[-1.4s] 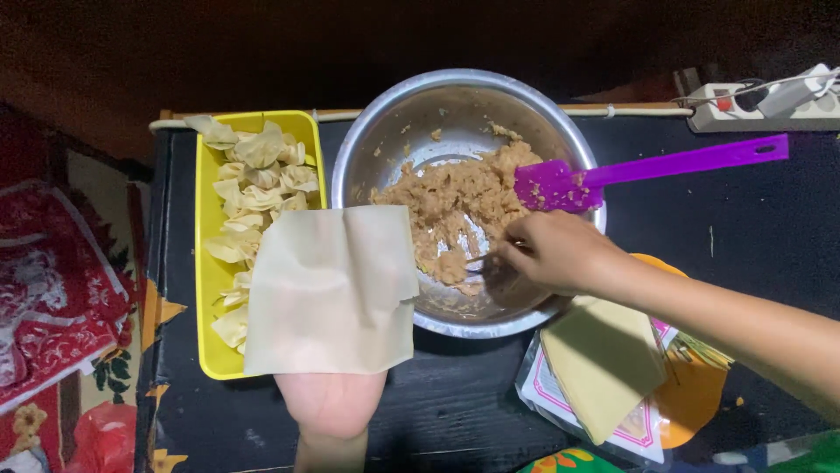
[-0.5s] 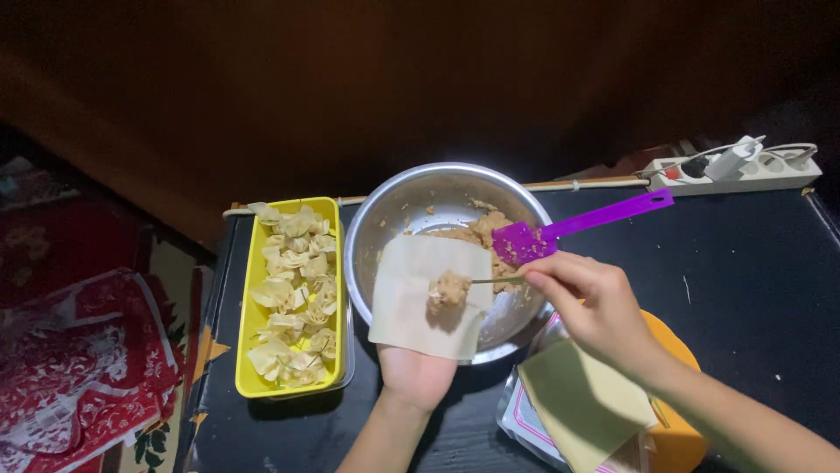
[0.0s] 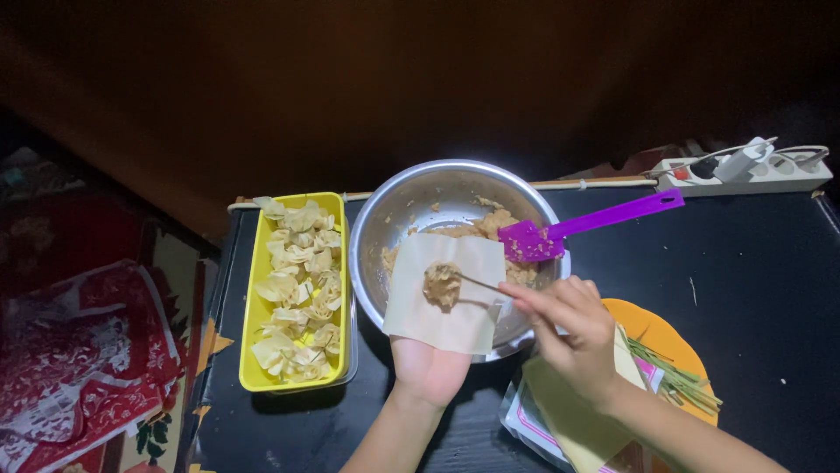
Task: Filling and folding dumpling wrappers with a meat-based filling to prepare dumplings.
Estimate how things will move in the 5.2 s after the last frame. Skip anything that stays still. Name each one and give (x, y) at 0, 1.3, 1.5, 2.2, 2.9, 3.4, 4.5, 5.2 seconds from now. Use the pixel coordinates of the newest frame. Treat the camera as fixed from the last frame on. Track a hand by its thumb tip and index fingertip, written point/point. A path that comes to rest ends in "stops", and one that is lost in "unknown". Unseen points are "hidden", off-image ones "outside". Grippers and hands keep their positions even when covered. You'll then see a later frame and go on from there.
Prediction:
pale square dumpling wrapper: (444, 292) (375, 291) (353, 290) (373, 292) (610, 329) (645, 350) (639, 345) (624, 327)
small metal fork: (478, 282) (491, 264) (472, 274) hidden hidden hidden hidden hidden
dollop of meat filling: (442, 284) (373, 292) (351, 294) (373, 293) (613, 327) (633, 352) hidden hidden
left hand: (408, 278)/(442, 248) (334, 297)/(359, 257) (314, 300)/(338, 261) (336, 294)/(359, 256) (580, 301)/(625, 292) (610, 324)/(637, 318) (647, 364)/(639, 308) (618, 323)/(631, 327)
right hand: (523, 310)/(506, 288) (506, 261)/(505, 256) (483, 278)/(480, 268) (486, 231)/(477, 218) (634, 407)/(658, 405) (676, 365)/(687, 355) (653, 331)/(669, 303) (636, 353)/(642, 341)

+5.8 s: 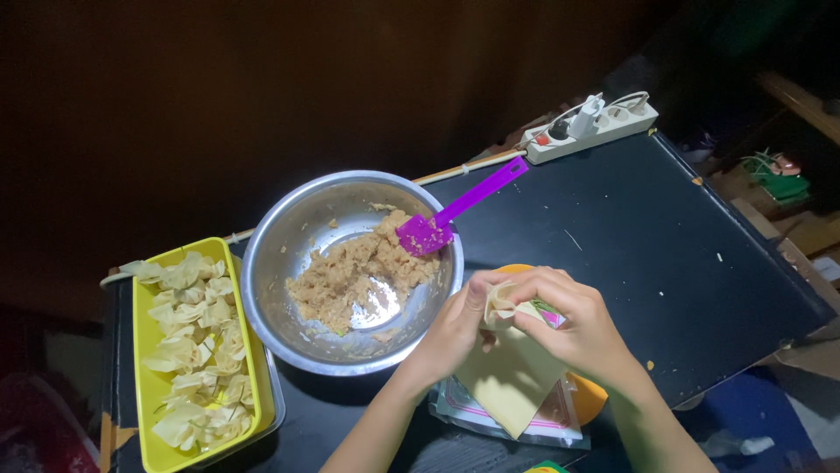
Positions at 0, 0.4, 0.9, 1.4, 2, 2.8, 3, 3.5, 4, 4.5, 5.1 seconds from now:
pale square dumpling wrapper: (500, 304) (516, 285) (503, 293) (505, 296) (506, 292) (507, 294) (509, 301) (511, 307) (523, 316) (525, 320) (499, 319)
left hand: (476, 280)/(515, 293) (506, 302)/(512, 275) (493, 297)/(501, 284) (493, 304)/(498, 294) (497, 304)/(493, 269) (500, 315)/(511, 297) (513, 322)/(517, 295) (498, 329)/(507, 299) (519, 328)/(530, 340) (520, 332)/(531, 335) (501, 324)/(513, 327)
right hand: (515, 320)/(511, 303) (514, 301)/(525, 275) (509, 305)/(508, 280) (510, 307)/(505, 286) (502, 298)/(502, 278) (511, 319)/(508, 295) (513, 313)/(512, 299) (503, 327)/(504, 298) (525, 313)/(517, 301) (530, 316)/(520, 295) (571, 347)/(584, 347)

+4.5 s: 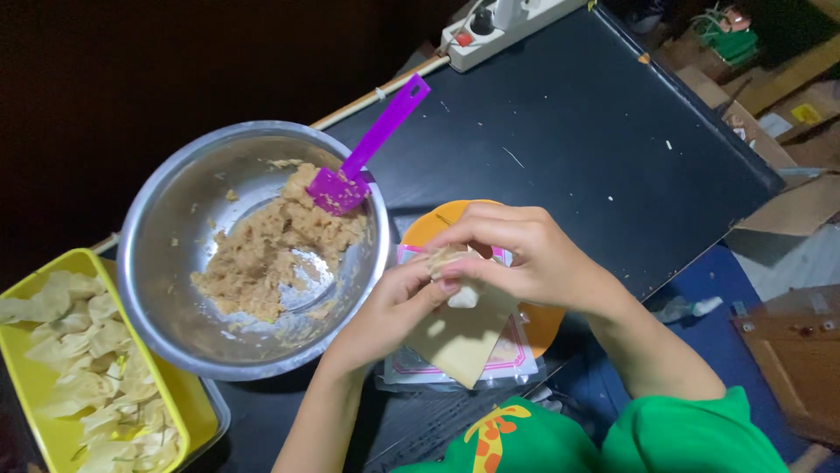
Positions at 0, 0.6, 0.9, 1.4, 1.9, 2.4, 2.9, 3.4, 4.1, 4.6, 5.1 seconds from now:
pale square dumpling wrapper: (454, 273) (430, 273) (473, 285) (466, 280) (469, 279) (424, 266) (412, 257) (426, 258) (421, 260) (439, 269) (428, 287)
thin green leaf strip: hidden hidden (509, 279) (511, 272) (493, 286) (550, 227) (600, 220) hidden hidden hidden hidden
thin green leaf strip: hidden hidden hidden hidden hidden hidden hidden hidden hidden (536, 228) (518, 170)
left hand: (453, 285)/(468, 284) (431, 280)/(448, 278) (468, 283)/(485, 291) (462, 281)/(483, 290) (468, 283)/(481, 294) (426, 273)/(445, 269) (410, 253)/(436, 256) (428, 259)/(447, 258) (422, 260)/(444, 261) (444, 271)/(462, 275) (430, 288)/(448, 282)
right hand: (455, 272)/(440, 250) (518, 282)/(531, 278) (520, 289)/(527, 283) (527, 278)/(530, 270) (510, 295)/(517, 288) (546, 235)/(541, 236) (593, 223)/(605, 221) (497, 228)/(505, 219) (524, 238)/(531, 232) (565, 207)/(558, 213) (555, 176)/(535, 176)

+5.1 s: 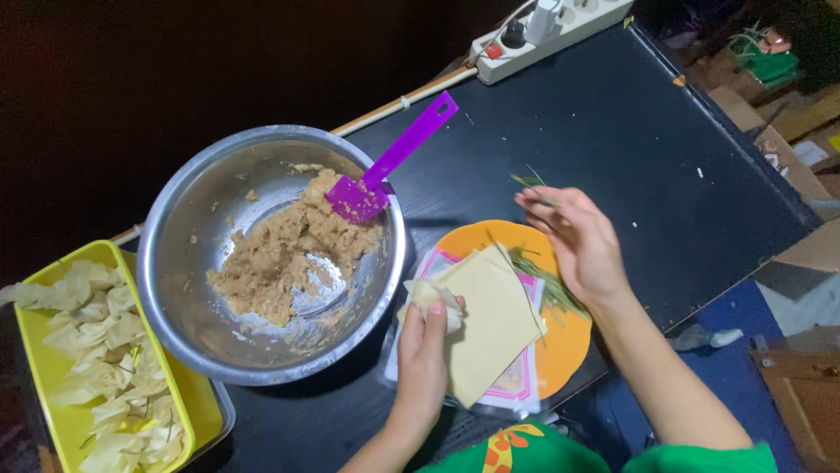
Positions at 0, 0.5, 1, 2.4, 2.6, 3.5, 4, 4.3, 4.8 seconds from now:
pale square dumpling wrapper: (436, 304) (458, 268) (472, 283) (468, 293) (470, 297) (468, 303) (474, 302) stops
thin green leaf strip: (535, 192) (513, 268) (505, 294) (465, 306) (467, 297) (469, 289) (477, 285) (473, 292) (473, 293)
left hand: (438, 306)/(456, 300) (449, 263)/(481, 248) (472, 282)/(492, 289) (465, 294)/(465, 257) (463, 295)/(462, 254) (452, 310)/(463, 257) (455, 311)/(470, 257) (463, 302)/(473, 246) (472, 300)/(465, 238)
right hand: (574, 201)/(553, 199) (524, 269)/(526, 270) (525, 297)/(527, 294) (481, 319)/(476, 306) (480, 304)/(472, 296) (480, 295)/(472, 286) (484, 291)/(478, 273) (485, 299)/(479, 288) (491, 297)/(482, 286)

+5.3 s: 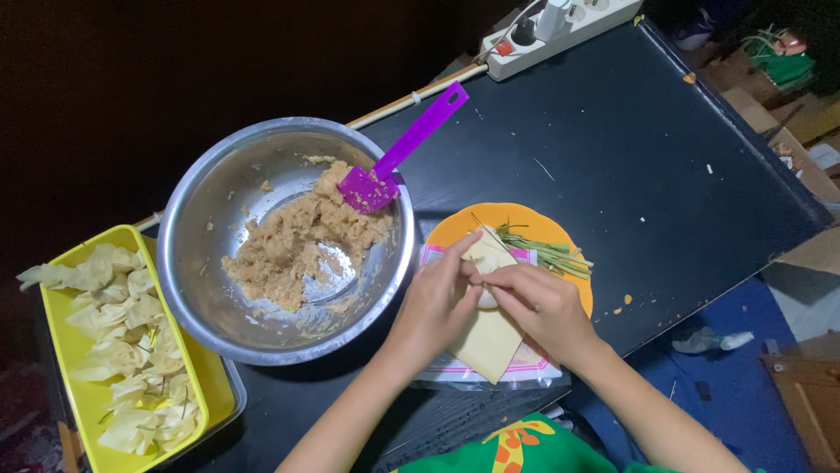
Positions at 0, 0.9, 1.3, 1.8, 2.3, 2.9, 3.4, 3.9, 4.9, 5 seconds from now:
pale square dumpling wrapper: (486, 289) (484, 292) (492, 293) (493, 294) (496, 297) (502, 302) (499, 302) (492, 304) (488, 296) (487, 295)
thin green leaf strip: (480, 282) (484, 297) (492, 296) (493, 295) (495, 303) (500, 307) (502, 309) (502, 316) (489, 296) (487, 295)
left hand: (479, 293)/(477, 235) (472, 298)/(466, 261) (474, 303)/(461, 280) (475, 306)/(461, 288) (483, 314)/(467, 291) (497, 317)/(484, 285) (495, 320)/(480, 297) (485, 322)/(466, 295) (474, 298)/(459, 271) (475, 295)/(461, 267)
right hand: (492, 295)/(486, 278) (499, 311)/(503, 301) (512, 299)/(520, 295) (517, 295)/(526, 290) (515, 315)/(522, 297) (512, 314)/(515, 303) (514, 314)/(528, 313) (508, 332)/(524, 328) (504, 315)/(515, 305) (499, 315)/(508, 301)

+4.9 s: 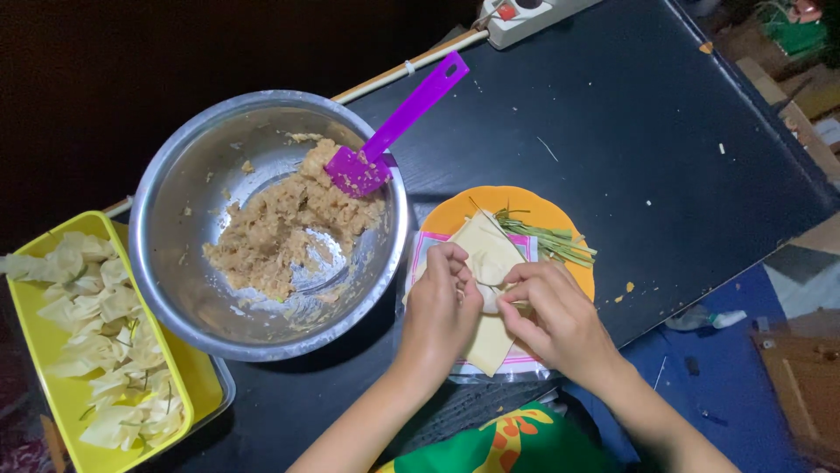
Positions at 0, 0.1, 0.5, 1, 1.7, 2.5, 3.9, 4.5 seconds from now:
thin green leaf strip: (490, 285) (488, 284) (482, 267) (489, 268) (488, 276) (482, 275) (484, 284) (485, 285)
left hand: (474, 286)/(458, 258) (474, 283)/(461, 254) (488, 283)/(468, 252) (487, 271)/(475, 237) (488, 289)/(479, 277) (485, 292)/(475, 277) (463, 287)/(459, 280) (456, 301)/(458, 290)
right hand: (504, 305)/(516, 295) (499, 306)/(510, 291) (493, 271)/(488, 265) (494, 284)/(485, 274) (503, 285)/(489, 267) (499, 303)/(483, 274) (502, 303)/(505, 289) (516, 299)/(519, 289)

